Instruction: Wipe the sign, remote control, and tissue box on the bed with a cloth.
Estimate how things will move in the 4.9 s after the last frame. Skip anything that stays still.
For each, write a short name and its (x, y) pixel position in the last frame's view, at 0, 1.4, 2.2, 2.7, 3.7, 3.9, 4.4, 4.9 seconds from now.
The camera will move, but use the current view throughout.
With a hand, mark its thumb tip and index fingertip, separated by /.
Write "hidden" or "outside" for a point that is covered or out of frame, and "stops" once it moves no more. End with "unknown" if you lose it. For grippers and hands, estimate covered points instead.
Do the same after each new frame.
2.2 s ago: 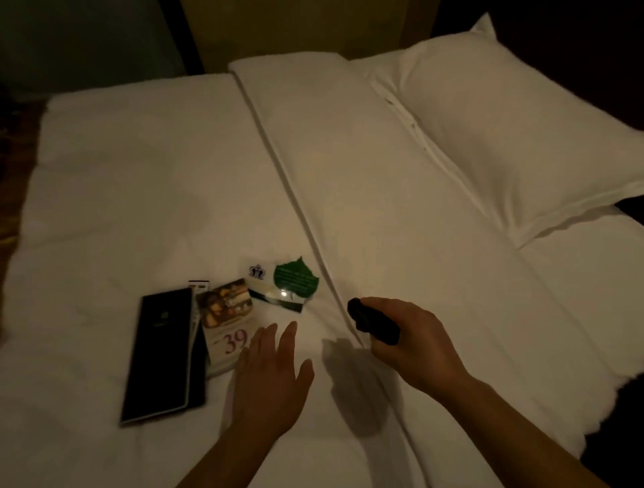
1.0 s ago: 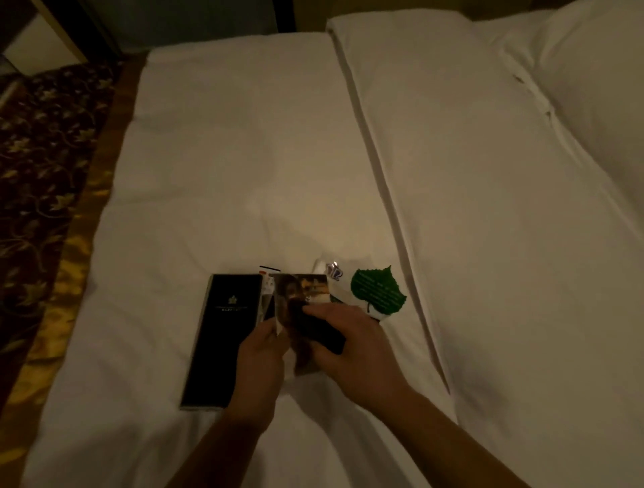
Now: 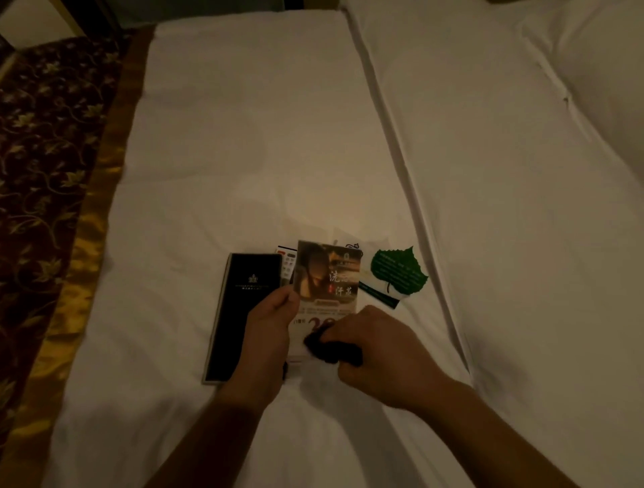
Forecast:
dark cleaning cloth: (332, 348) (379, 332) (353, 327) (337, 364) (381, 344) (391, 349) (386, 342) (353, 342)
acrylic advertising sign stand: (325, 300) (331, 312) (328, 287) (338, 293) (328, 298) (326, 314) (325, 338) (325, 338)
black leather holder with remote control: (241, 316) (241, 316) (241, 316) (241, 316) (241, 316) (241, 316) (241, 316) (257, 319)
left hand: (294, 294)/(311, 294) (308, 296)/(310, 279) (334, 271)/(340, 272) (317, 285)/(330, 283) (292, 288)/(311, 288) (297, 304)/(317, 304) (300, 332)/(289, 312) (251, 317)/(243, 319)
right hand: (336, 358)/(313, 338) (373, 310)/(370, 288) (338, 337)/(327, 308) (338, 368)/(319, 350) (380, 332)/(385, 312) (396, 327)/(398, 308) (381, 332)/(381, 312) (347, 339)/(342, 316)

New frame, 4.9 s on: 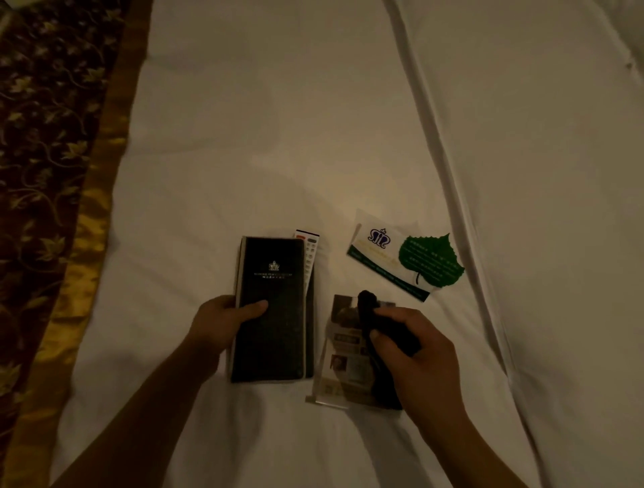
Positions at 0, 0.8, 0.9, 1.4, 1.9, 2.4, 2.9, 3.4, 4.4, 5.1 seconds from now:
dark cleaning cloth: (384, 342) (287, 338) (314, 288) (291, 297) (257, 392) (380, 329) (338, 313) (340, 224) (324, 341) (365, 267)
black leather holder with remote control: (273, 308) (270, 310) (276, 319) (285, 329) (274, 315) (269, 311) (298, 306) (305, 320) (297, 288) (300, 330)
left hand: (267, 306)/(258, 308) (254, 292)/(264, 284) (251, 293)/(266, 288) (252, 297)/(280, 297) (239, 285)/(270, 289) (223, 289)/(266, 287) (293, 276)/(291, 261) (301, 347)/(312, 293) (291, 277)/(294, 263) (302, 320)/(312, 309)
right hand: (376, 337)/(373, 313) (285, 338)/(272, 322) (306, 287)/(297, 270) (285, 296)/(273, 276) (261, 409)/(243, 392) (374, 310)/(371, 290) (328, 298)/(333, 276) (331, 224)/(329, 202) (313, 340)/(302, 314) (360, 238)/(361, 223)

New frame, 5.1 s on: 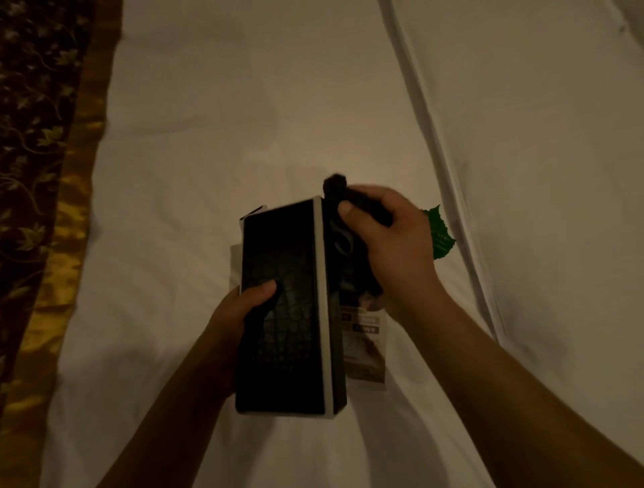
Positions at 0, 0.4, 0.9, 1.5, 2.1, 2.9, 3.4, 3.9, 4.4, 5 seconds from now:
dark cleaning cloth: (349, 236) (368, 341) (383, 361) (434, 315) (463, 305) (380, 225) hidden hidden hidden hidden
black leather holder with remote control: (288, 307) (284, 289) (272, 283) (237, 291) stops
white sign with green leaf: (437, 232) (437, 232) (437, 232) (437, 232) (401, 229) (483, 209) hidden hidden hidden hidden
left hand: (285, 292)/(300, 285) (265, 266)/(299, 267) (257, 261)/(285, 269) (276, 253)/(254, 214) (339, 216)/(350, 224) (341, 217)/(365, 221) (460, 104)/(556, 121) unknown
right hand: (343, 206)/(344, 191) (357, 318)/(357, 297) (378, 328)/(377, 310) (432, 286)/(435, 270) (452, 286)/(456, 268) (380, 258)/(369, 228) unknown

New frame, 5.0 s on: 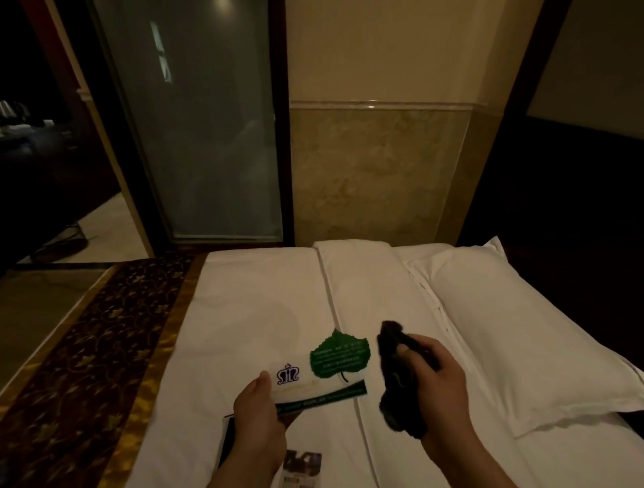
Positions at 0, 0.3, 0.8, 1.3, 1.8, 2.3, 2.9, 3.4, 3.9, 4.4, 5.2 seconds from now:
dark cleaning cloth: (399, 380) (385, 396) (342, 394) (333, 375) (392, 346) (342, 399) (347, 337) (345, 395) (415, 415) (502, 473) outside
white sign with green leaf: (315, 372) (313, 368) (322, 379) (306, 380) (307, 360) (293, 345) (295, 346) (292, 368) (325, 382) (392, 390) outside
left hand: (268, 374)/(282, 372) (272, 377)/(283, 378) (321, 345)/(358, 369) (310, 354)/(342, 357) (282, 338)/(311, 336) (258, 324)/(291, 321) (269, 324)/(298, 324) (264, 346)/(291, 347) (316, 371)/(317, 362) (389, 383)/(386, 370) outside
right hand: (397, 351)/(396, 342) (395, 365)/(393, 359) (336, 368)/(338, 355) (324, 345)/(320, 336) (401, 320)/(401, 310) (341, 406)/(325, 377) (345, 330)/(337, 312) (342, 391)/(333, 367) (415, 406)/(401, 394) (501, 465)/(485, 446) outside

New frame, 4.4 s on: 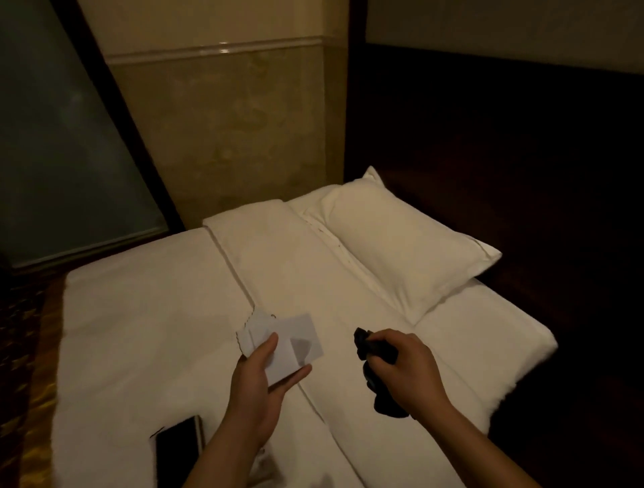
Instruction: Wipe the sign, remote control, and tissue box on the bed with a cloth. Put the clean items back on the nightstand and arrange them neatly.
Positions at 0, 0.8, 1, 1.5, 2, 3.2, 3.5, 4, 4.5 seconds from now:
dark cleaning cloth: (378, 370) outside outside outside outside outside outside outside outside
white sign with green leaf: (281, 344) (489, 423) (592, 462) outside outside outside stops
left hand: (278, 338)/(275, 327) (496, 416)/(498, 400) (611, 458)/(606, 444) outside outside outside outside outside outside
right hand: (381, 363)/(366, 354) outside outside outside outside outside outside outside outside

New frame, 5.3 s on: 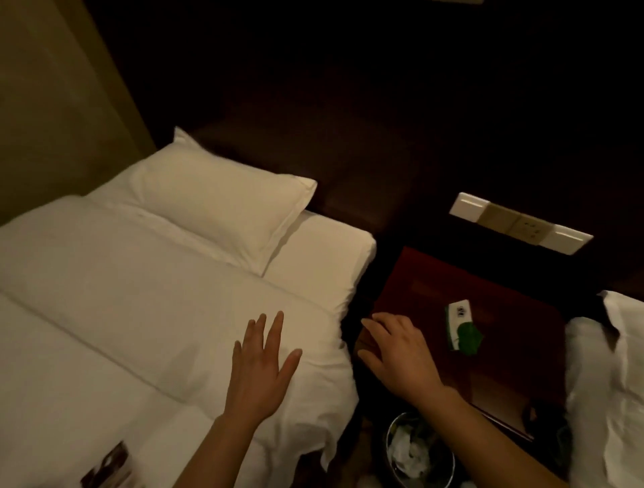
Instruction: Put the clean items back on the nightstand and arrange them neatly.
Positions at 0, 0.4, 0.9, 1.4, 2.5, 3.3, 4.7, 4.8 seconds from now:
acrylic advertising sign stand: (111, 471) (111, 471) (111, 471) (111, 471) (86, 467) (215, 401) (476, 332) (483, 329)
black leather holder with remote control: hidden outside outside outside outside (121, 439) (400, 307) (403, 301)
left hand: (297, 349)/(277, 311) (211, 376)/(185, 347) (71, 478)/(47, 459) outside outside (123, 435)/(100, 439) (407, 305)/(392, 300) (410, 298)/(394, 295)
right hand: (360, 350)/(366, 320) (270, 350)/(267, 324) (134, 422)/(123, 392) outside/(60, 478) (100, 456)/(100, 458) (227, 400)/(227, 401) (479, 341)/(484, 339) (489, 338)/(491, 336)

